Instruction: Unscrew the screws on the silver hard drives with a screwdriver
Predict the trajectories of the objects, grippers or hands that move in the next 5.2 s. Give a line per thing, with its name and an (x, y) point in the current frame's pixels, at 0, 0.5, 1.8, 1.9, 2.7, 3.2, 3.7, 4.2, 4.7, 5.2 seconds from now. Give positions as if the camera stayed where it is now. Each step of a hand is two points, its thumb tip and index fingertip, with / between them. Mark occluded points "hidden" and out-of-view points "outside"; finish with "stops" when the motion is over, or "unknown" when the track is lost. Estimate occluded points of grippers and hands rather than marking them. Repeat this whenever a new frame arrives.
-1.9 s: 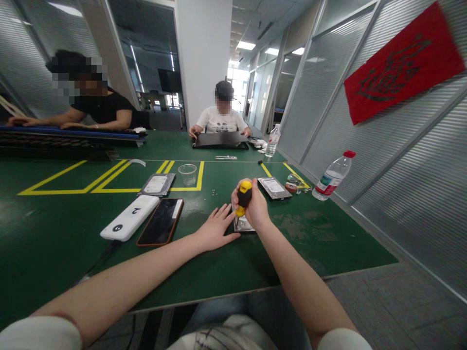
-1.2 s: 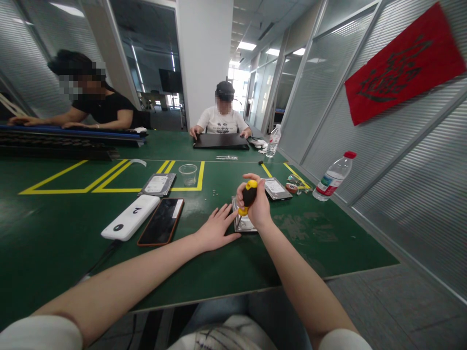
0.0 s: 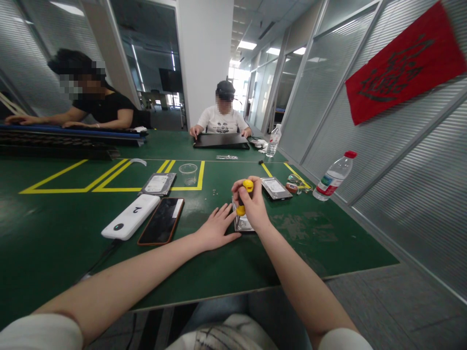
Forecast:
right hand: (240, 186)/(245, 185) (247, 183)/(243, 179) (251, 180)/(234, 187) (246, 183)/(237, 189) (247, 182)/(233, 189) (248, 181)/(232, 188) (249, 181)/(233, 190) (248, 181)/(235, 189) (253, 178)/(236, 187) (243, 183)/(232, 187)

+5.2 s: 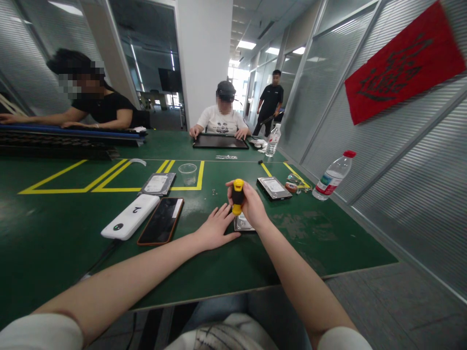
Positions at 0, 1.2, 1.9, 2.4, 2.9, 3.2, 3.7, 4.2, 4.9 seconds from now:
yellow and black screwdriver: (238, 199) (277, 200) (278, 199) (276, 198) (279, 200) (276, 200) stops
right hand: (243, 182)/(231, 187) (290, 183)/(275, 184) (288, 184)/(282, 187) (290, 184)/(279, 179) (293, 184)/(280, 184) (284, 186)/(279, 185) (284, 187)/(280, 186) (275, 190)/(282, 186) (282, 187)/(275, 183)

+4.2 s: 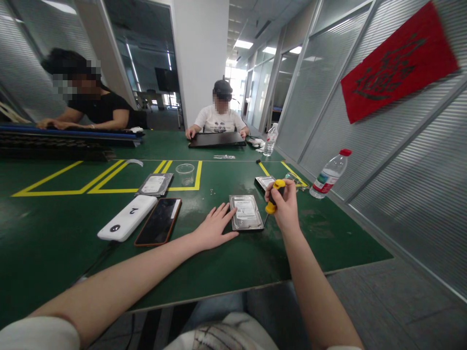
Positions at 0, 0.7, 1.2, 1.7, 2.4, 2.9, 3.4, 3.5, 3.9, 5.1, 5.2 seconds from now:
right hand: (272, 189)/(278, 185) (279, 186)/(272, 182) (286, 184)/(272, 182) (275, 187)/(276, 187) (288, 183)/(273, 183) (271, 187)/(271, 187) (286, 182)/(273, 188) (280, 184)/(275, 187) (287, 182)/(273, 188) (275, 185)/(271, 186) (275, 185)/(273, 187)

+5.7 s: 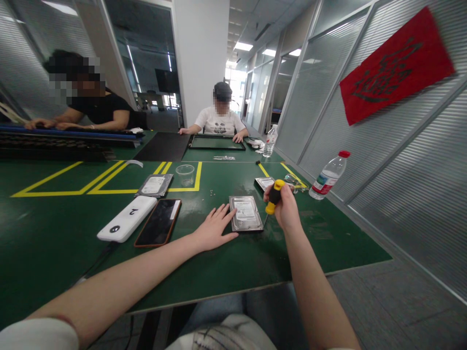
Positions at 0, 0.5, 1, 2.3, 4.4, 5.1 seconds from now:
yellow and black screwdriver: (274, 199) (273, 198) (281, 186) (241, 175) (232, 174) (233, 172)
right hand: (282, 184)/(273, 187) (284, 183)/(271, 183) (267, 184)/(269, 183) (236, 168)/(242, 167) (231, 161)/(235, 162) (237, 160)/(233, 161)

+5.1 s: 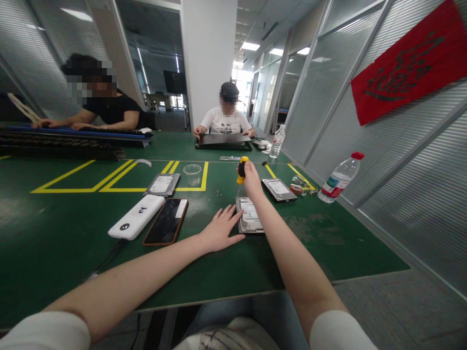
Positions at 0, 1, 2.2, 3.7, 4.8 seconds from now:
yellow and black screwdriver: (242, 173) (241, 173) (240, 173) hidden (254, 175)

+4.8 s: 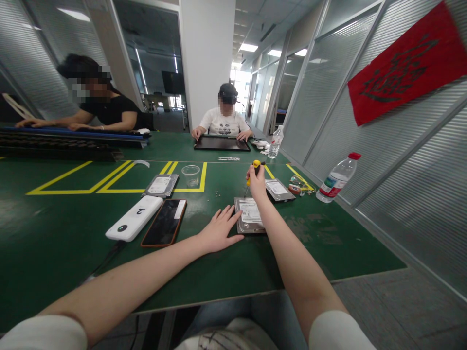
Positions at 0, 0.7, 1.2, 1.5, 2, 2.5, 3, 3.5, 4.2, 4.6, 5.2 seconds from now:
yellow and black screwdriver: (252, 175) (248, 178) (249, 183) (248, 184) (247, 184) (246, 184) (246, 184) (246, 184) (243, 183) stops
silver hard drive: (250, 216) (254, 230) stops
right hand: (252, 165)/(252, 169) (244, 166)/(248, 172) (245, 174)/(248, 176) (245, 175)/(248, 178) unknown

